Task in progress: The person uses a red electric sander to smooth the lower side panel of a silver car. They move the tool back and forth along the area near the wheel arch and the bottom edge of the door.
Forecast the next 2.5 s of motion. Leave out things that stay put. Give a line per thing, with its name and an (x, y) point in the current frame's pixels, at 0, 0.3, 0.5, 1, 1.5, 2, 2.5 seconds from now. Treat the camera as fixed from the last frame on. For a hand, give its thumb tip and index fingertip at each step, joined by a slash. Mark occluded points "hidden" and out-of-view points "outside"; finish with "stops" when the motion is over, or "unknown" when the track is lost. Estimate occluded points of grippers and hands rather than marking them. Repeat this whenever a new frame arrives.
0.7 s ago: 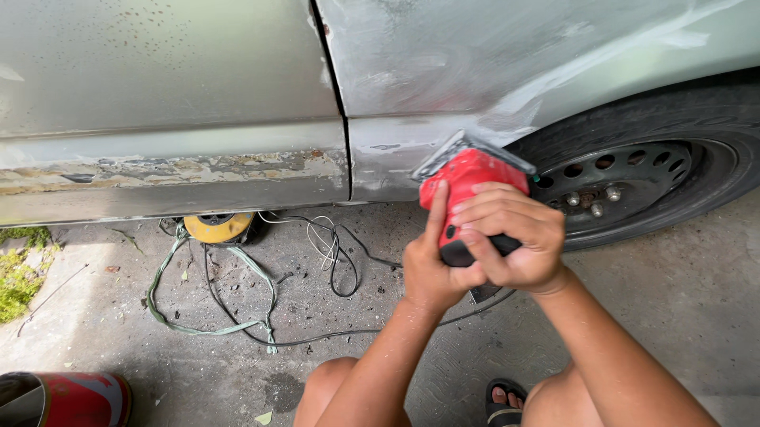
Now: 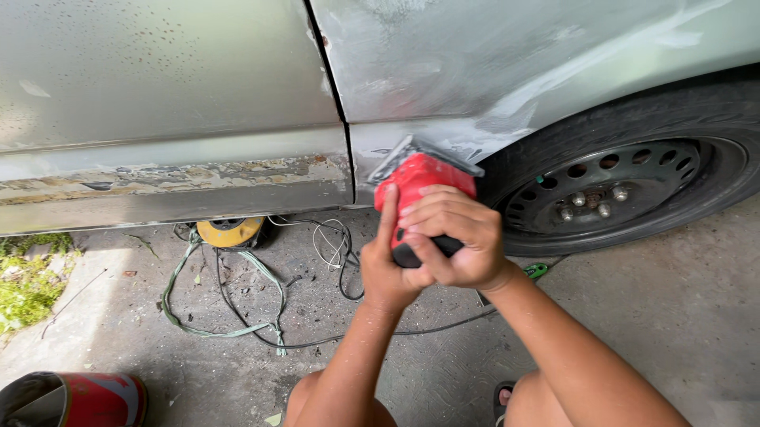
red electric sander: (425, 192) (474, 190) (448, 199) (461, 191) (458, 190) (469, 186) (429, 186)
left hand: (440, 265)/(392, 192) (489, 268)/(442, 191) (460, 265)/(413, 200) (481, 262)/(435, 189) (475, 261)/(431, 190) (491, 261)/(446, 183) (452, 254)/(405, 182)
right hand: (404, 233)/(408, 239) (459, 230)/(460, 238) (424, 235)/(432, 247) (444, 223)/(456, 240) (439, 219)/(451, 238) (455, 217)/(463, 235) (412, 216)/(422, 234)

